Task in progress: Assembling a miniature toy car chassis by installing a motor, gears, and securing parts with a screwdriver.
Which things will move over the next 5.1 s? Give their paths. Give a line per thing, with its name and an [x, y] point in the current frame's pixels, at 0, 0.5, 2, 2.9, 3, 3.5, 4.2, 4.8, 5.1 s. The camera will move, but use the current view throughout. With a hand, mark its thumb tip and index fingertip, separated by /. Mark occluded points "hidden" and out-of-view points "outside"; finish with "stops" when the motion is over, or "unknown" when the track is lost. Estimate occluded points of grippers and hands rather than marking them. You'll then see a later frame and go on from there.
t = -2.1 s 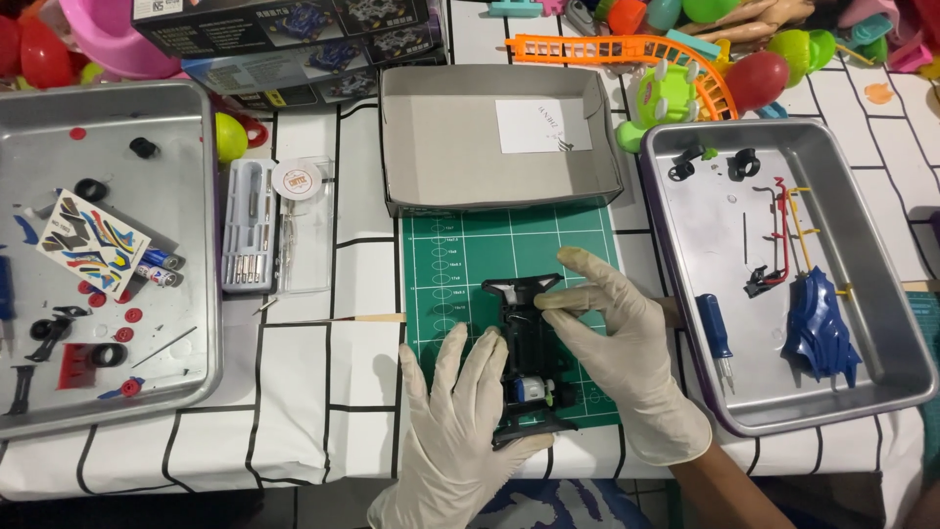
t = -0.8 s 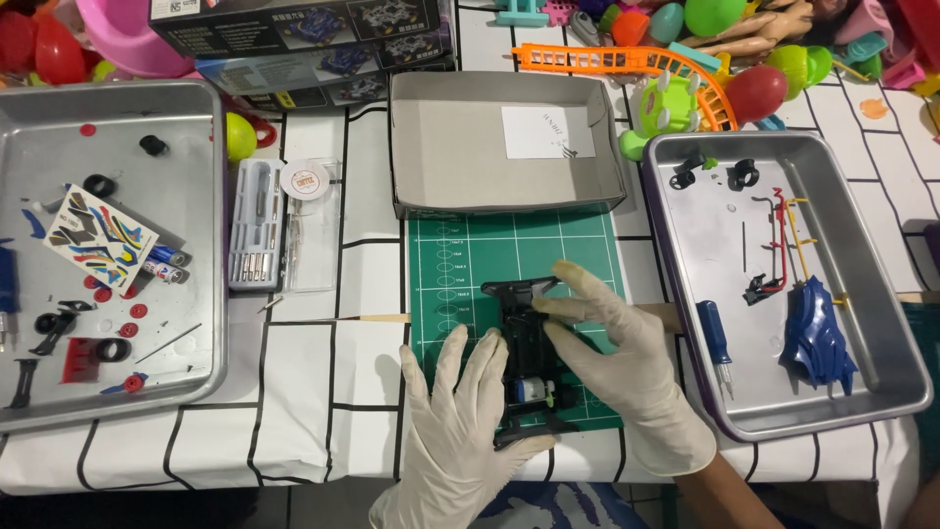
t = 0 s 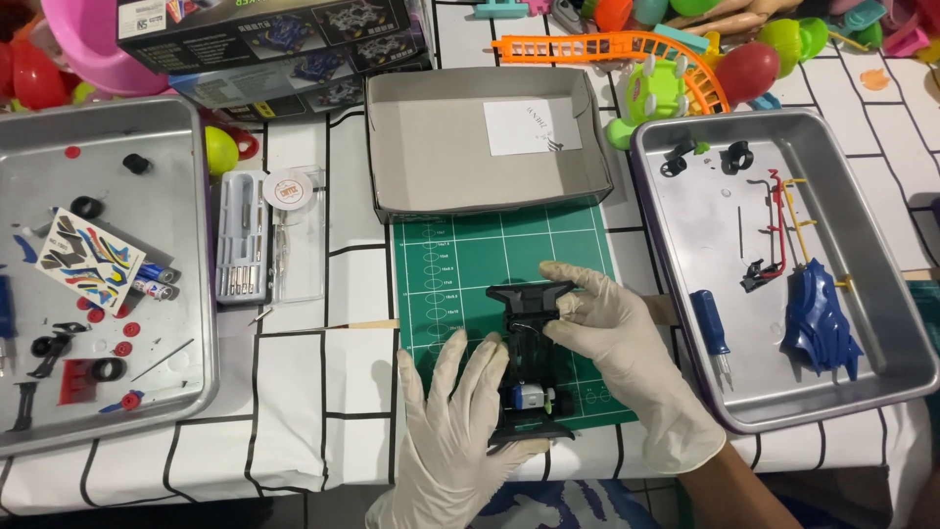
left hand: [558, 445]/[499, 345] [559, 448]/[505, 347] [558, 449]/[502, 346] [556, 451]/[500, 346] [555, 450]/[502, 345] [558, 454]/[510, 348] [558, 451]/[517, 346] [560, 454]/[509, 349] [573, 469]/[504, 354]
right hand: [543, 328]/[545, 277] [542, 328]/[547, 273] [546, 328]/[556, 324] [564, 325]/[560, 301] [574, 318]/[577, 290] [550, 331]/[556, 275] [543, 332]/[533, 288] [555, 331]/[544, 288] [601, 377]/[620, 312]

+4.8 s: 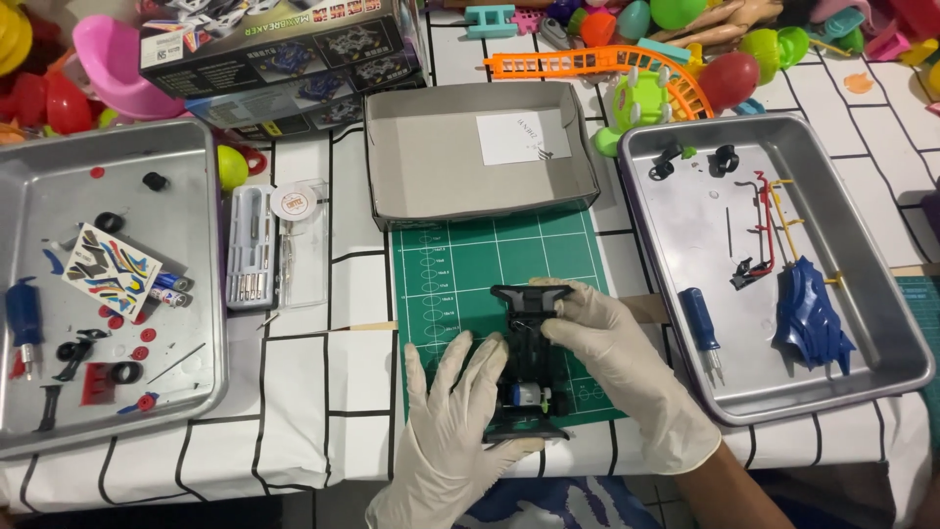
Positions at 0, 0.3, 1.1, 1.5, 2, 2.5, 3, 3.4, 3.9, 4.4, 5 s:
small black plastic cover piece: [745, 273] [745, 273] [745, 273] [741, 276] [779, 292] [612, 409] [571, 415] [554, 410] [531, 423] [525, 367] [510, 310]
red plastic sprue: [767, 226] [767, 226] [767, 226] [767, 226] [758, 264] [745, 270] stops
left hand: [551, 446]/[501, 345] [562, 460]/[496, 350] [513, 379]/[485, 305] [505, 396]/[472, 322] [608, 436]/[583, 382] [609, 449]/[614, 430] [549, 448]/[550, 437] [559, 458]/[550, 439] [509, 452]/[508, 444] [506, 373]/[509, 350] [467, 353]/[486, 310]
right hand: [541, 325]/[532, 286] [586, 368]/[604, 306] [850, 311]/[820, 285] [789, 298]/[755, 287] [839, 309]/[852, 299] [656, 421]/[654, 405] [620, 423]/[645, 401] [560, 433]/[578, 391] [558, 448]/[558, 420] [554, 381]/[549, 350] [533, 318]/[524, 297]

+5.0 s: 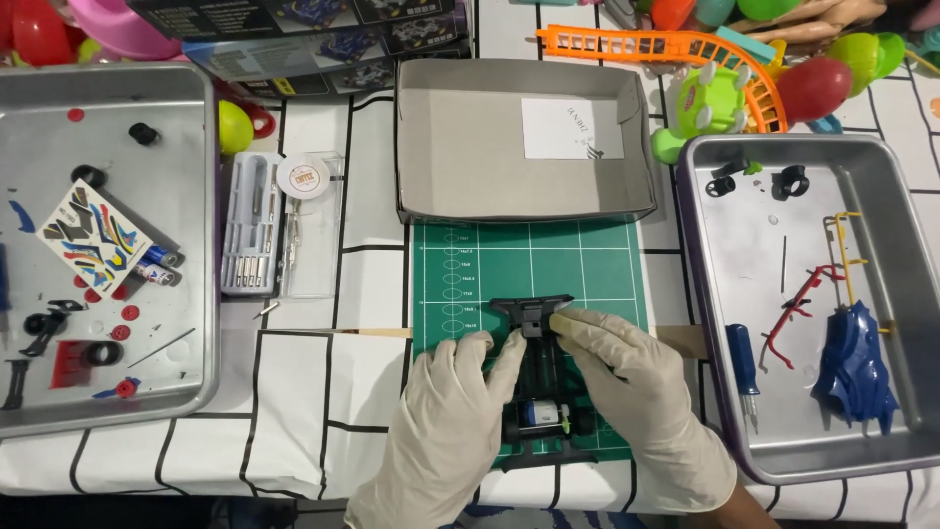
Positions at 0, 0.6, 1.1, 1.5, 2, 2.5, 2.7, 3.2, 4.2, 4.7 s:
black toy car chassis with motor: [539, 379] [539, 379] [545, 384] [557, 386] [554, 399] [560, 398] [565, 407] [588, 423] stops
small black plastic cover piece: [532, 323] [528, 326] [532, 330] [547, 340] [555, 360] [558, 369] [566, 383] [592, 411] stops
left hand: [484, 373]/[512, 330] [506, 370]/[495, 331] [540, 351]/[511, 332] [550, 365]/[514, 338] [531, 373]/[515, 343] [538, 382]/[533, 358] [545, 390]/[541, 363] [581, 420]/[582, 381] [576, 421]/[582, 382] [573, 417]/[584, 381]
right hand: [562, 344]/[557, 322] [555, 345]/[551, 327] [568, 356]/[556, 330] [577, 374]/[578, 356] [578, 384]/[600, 358] [580, 395]/[602, 366] [593, 402]/[623, 363] [620, 418]/[627, 393] [609, 411]/[612, 387] [607, 410]/[612, 390]

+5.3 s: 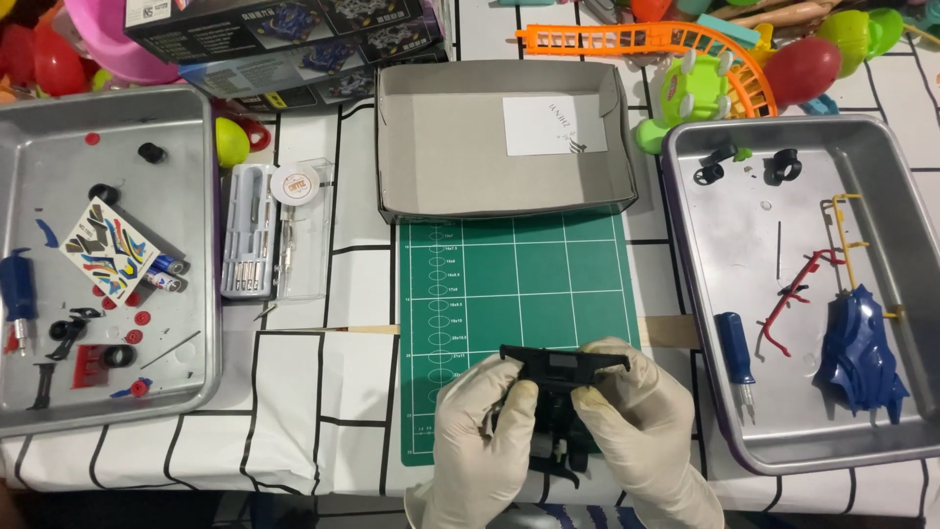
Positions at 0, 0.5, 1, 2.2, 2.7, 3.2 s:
black toy car chassis with motor: [555, 413] [552, 422] [618, 488] outside outside [533, 511]
small black plastic cover piece: [555, 382] [553, 368] [578, 410] outside outside [548, 433]
left hand: [532, 383]/[541, 392] [531, 374]/[505, 424] [533, 443]/[562, 441] outside outside/[523, 522] [531, 511]/[582, 461]
right hand: [579, 386]/[585, 368] [577, 370]/[586, 363] [609, 400]/[592, 390] outside [626, 491]/[607, 517] [602, 437]/[597, 443]

